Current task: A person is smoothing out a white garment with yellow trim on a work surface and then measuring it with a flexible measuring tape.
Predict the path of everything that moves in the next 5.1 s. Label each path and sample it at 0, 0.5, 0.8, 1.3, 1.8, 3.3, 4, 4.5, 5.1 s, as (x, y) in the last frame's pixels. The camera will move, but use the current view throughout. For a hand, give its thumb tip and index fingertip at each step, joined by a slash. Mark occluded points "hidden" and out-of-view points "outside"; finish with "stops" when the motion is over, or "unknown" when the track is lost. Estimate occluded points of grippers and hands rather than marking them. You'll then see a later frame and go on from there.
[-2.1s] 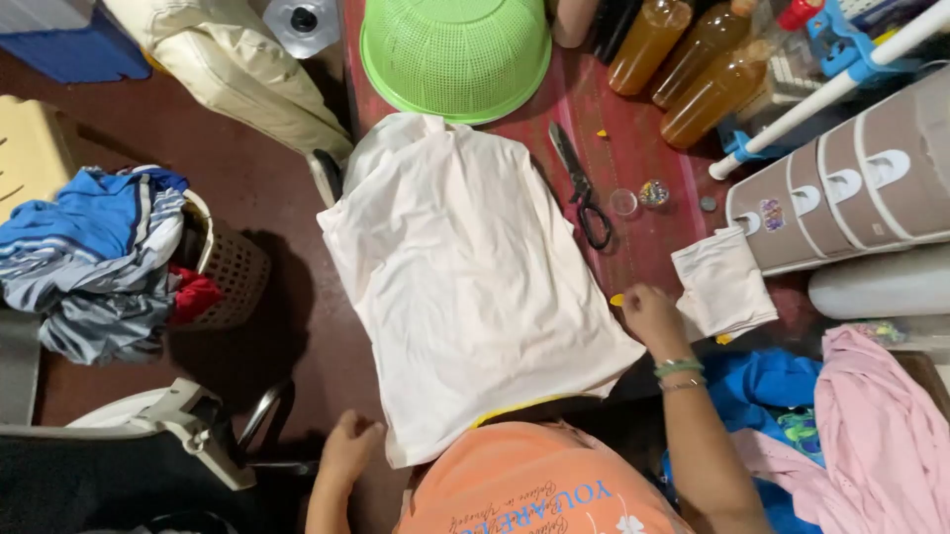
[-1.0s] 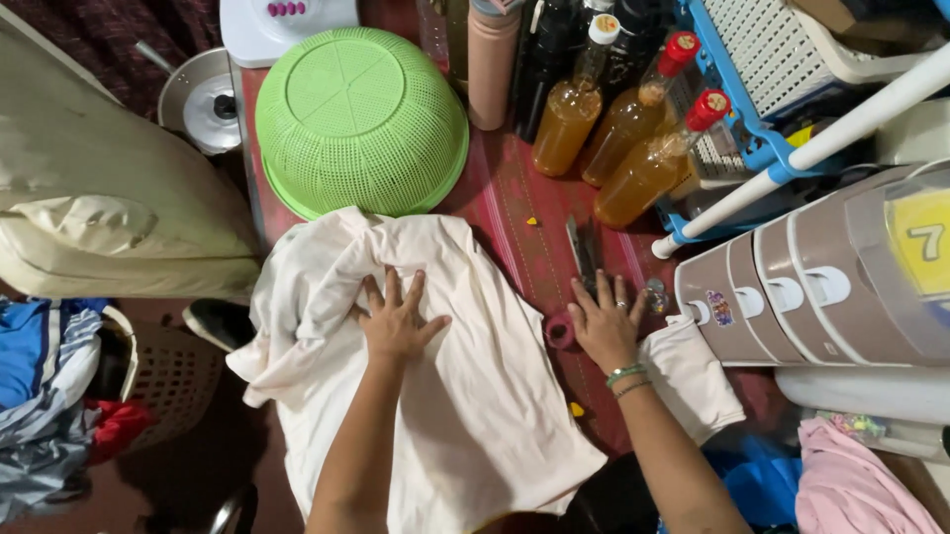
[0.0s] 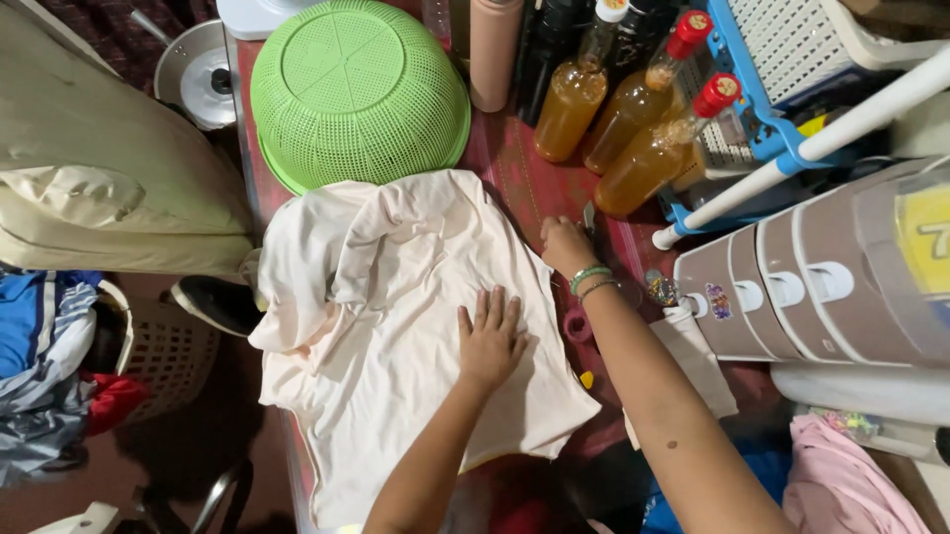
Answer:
white garment with yellow trim: (423, 334) (412, 335) (419, 331) (389, 352) (393, 346) (415, 363) (428, 366) stops
yellow chalk piece: (586, 380) (586, 380) (586, 380) (586, 380) (586, 380) (586, 380) (586, 380) (586, 380) (558, 351)
small yellow chalk piece: (535, 208) (535, 208) (535, 208) (535, 208) (535, 208) (487, 395) hidden hidden hidden
thin red pen-like tool: hidden hidden hidden (469, 299) hidden (577, 219) stops
left hand: (529, 337)/(519, 298) (413, 398)/(391, 358) (425, 370)/(403, 343) (404, 319)/(405, 317) (438, 274)/(459, 265) (329, 522)/(300, 509) outside (342, 533)/(338, 528) outside
right hand: (548, 247)/(545, 238) (500, 341)/(496, 327) (536, 266)/(545, 264) (471, 317)/(469, 309) (524, 253)/(528, 239) (484, 399)/(476, 377) (535, 411)/(524, 398) (542, 352)/(540, 350) (562, 352)/(564, 347)

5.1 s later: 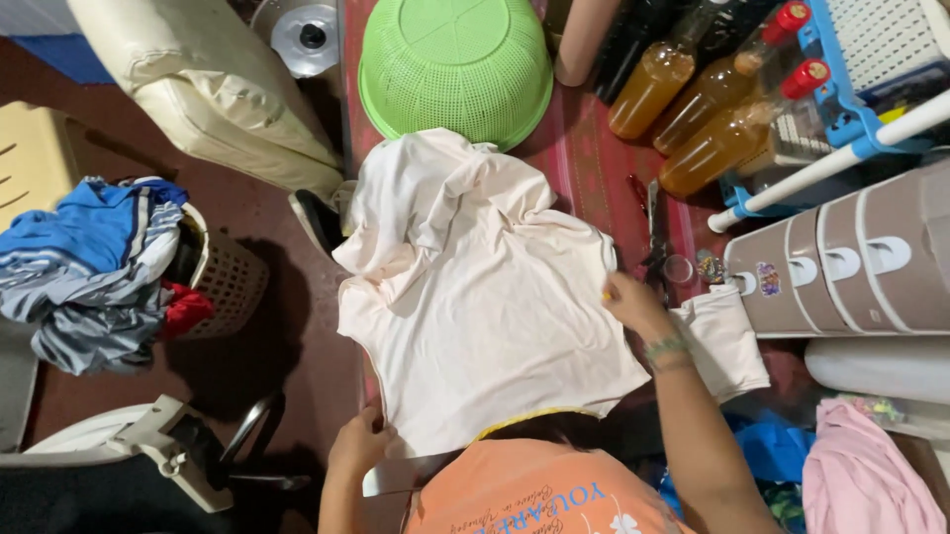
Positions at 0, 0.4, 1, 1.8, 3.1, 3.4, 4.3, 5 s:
white garment with yellow trim: (482, 304) (487, 303) (481, 297) (484, 228) (474, 241) (480, 244) stops
yellow chalk piece: (606, 295) (651, 340) hidden hidden hidden hidden (652, 334) (652, 334)
left hand: (391, 429)/(381, 430) (375, 359)/(362, 359) (374, 279)/(340, 265) (385, 115)/(338, 69) (359, 296)/(333, 283) (408, 388)/(385, 388) (368, 378)/(368, 383) (399, 380)/(399, 371)
right hand: (606, 301)/(608, 296) (651, 332)/(658, 322) (547, 191)/(556, 183) (569, 132)/(591, 78) (619, 269)/(624, 256) (621, 338)/(630, 322) (632, 353)/(629, 348) (592, 362)/(586, 358)

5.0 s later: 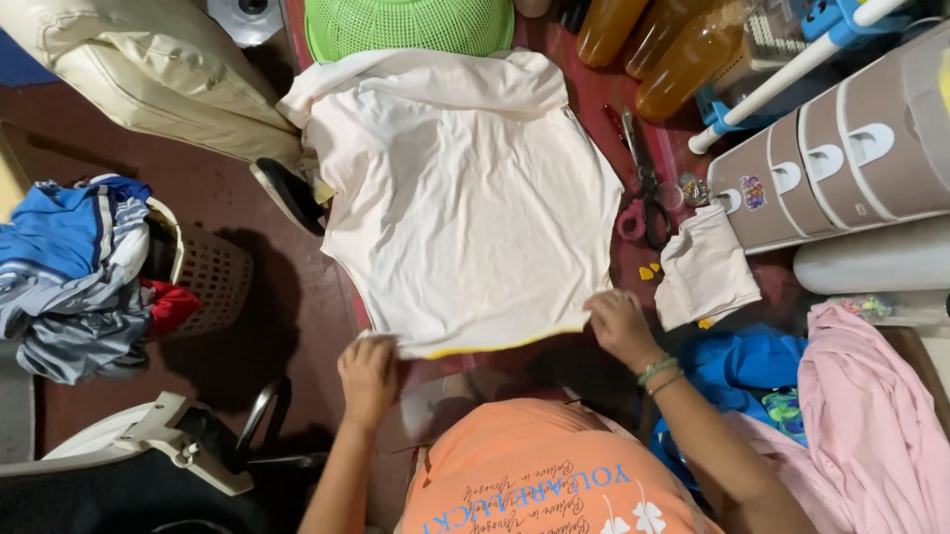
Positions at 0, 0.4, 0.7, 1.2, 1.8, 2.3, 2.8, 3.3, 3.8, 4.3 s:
white garment with yellow trim: (463, 208) (453, 173) (451, 156) (453, 139) (461, 137) (455, 142) (458, 141) (463, 108) (463, 210) (479, 227)
left hand: (395, 356)/(394, 347) (372, 262)/(360, 241) (347, 211)/(347, 204) (348, 173)/(353, 162) (366, 185)/(350, 160) (352, 187)/(343, 168) (358, 176)/(361, 168) (300, 51)/(293, 52) (418, 359)/(408, 358) (439, 390)/(434, 394)
right hand: (590, 312)/(583, 309) (567, 207)/(564, 204) (572, 148)/(569, 147) (574, 121)/(575, 119) (578, 113)/(578, 115) (584, 125)/(582, 127) (577, 118)/(577, 119) outside (596, 303)/(589, 303) (573, 342)/(587, 343)

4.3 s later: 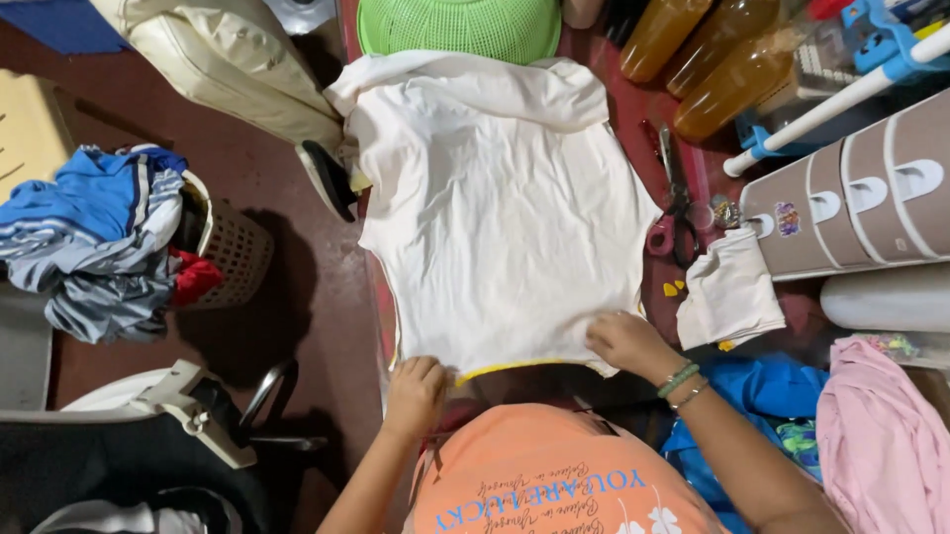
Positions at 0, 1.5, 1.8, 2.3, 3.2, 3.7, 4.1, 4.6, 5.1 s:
white garment with yellow trim: (502, 220) (483, 211) (481, 207) (481, 205) (483, 198) (476, 192) (476, 194) (481, 196) (475, 201)
left hand: (448, 373)/(443, 377) (399, 378)/(382, 373) (392, 374)/(382, 376) (402, 378)/(377, 377) (443, 372)/(435, 331) (448, 378)/(435, 333) (420, 350)/(411, 324) (439, 309)/(416, 272) (419, 289)/(397, 261)
right hand: (583, 341)/(597, 343) (388, 335)/(391, 336) (397, 341)/(377, 340) (392, 323)/(384, 322) (384, 272)/(386, 272) (360, 227)/(352, 229) (378, 198)/(367, 197) (390, 208)/(398, 207) (377, 198)/(382, 192)

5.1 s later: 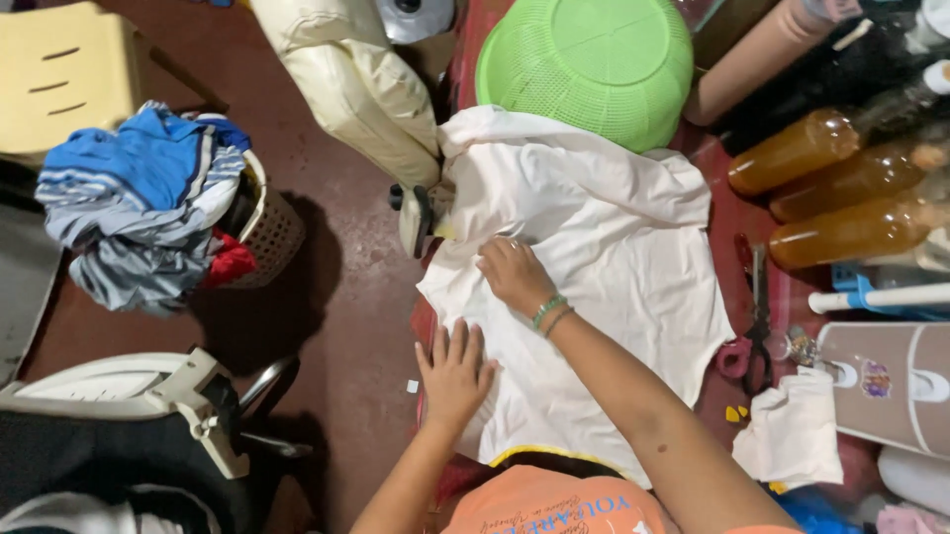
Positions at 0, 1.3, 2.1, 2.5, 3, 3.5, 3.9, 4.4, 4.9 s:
white garment with yellow trim: (579, 289) (583, 275) (587, 283) (600, 286) (597, 301) (607, 309) (600, 306) stops
left hand: (495, 362)/(478, 327) (544, 316)/(546, 280) (506, 337)/(482, 305) (535, 454)/(529, 396) (465, 411)/(448, 391) (472, 442)/(463, 429) (448, 435)/(443, 429) (528, 447)/(525, 397) (572, 441)/(580, 396)
right hand: (478, 261)/(481, 253) (717, 293)/(723, 297) (721, 356)/(742, 331) (702, 436)/(691, 420) (700, 414)/(710, 398) (563, 444)/(555, 420) (512, 467)/(501, 419) (545, 425)/(552, 387) (722, 453)/(745, 439)

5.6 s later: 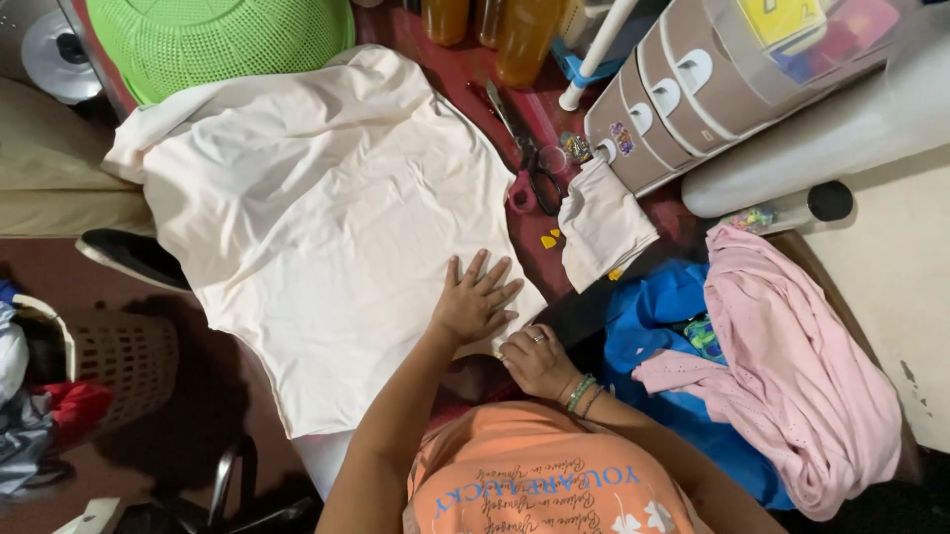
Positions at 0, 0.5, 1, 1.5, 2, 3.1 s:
white garment with yellow trim: (349, 237) (350, 242) (345, 236) (350, 233) (324, 224) (284, 224)
left hand: (516, 315)/(522, 281) (540, 347)/(540, 304) (525, 364)/(525, 318) (522, 307)/(519, 299) (434, 291)/(428, 287) (374, 272)/(375, 256)
right hand: (500, 360)/(502, 352) (540, 306)/(542, 295) (537, 292)/(534, 282) (521, 283)/(518, 271) (457, 250)/(446, 230) (386, 265)/(366, 255)

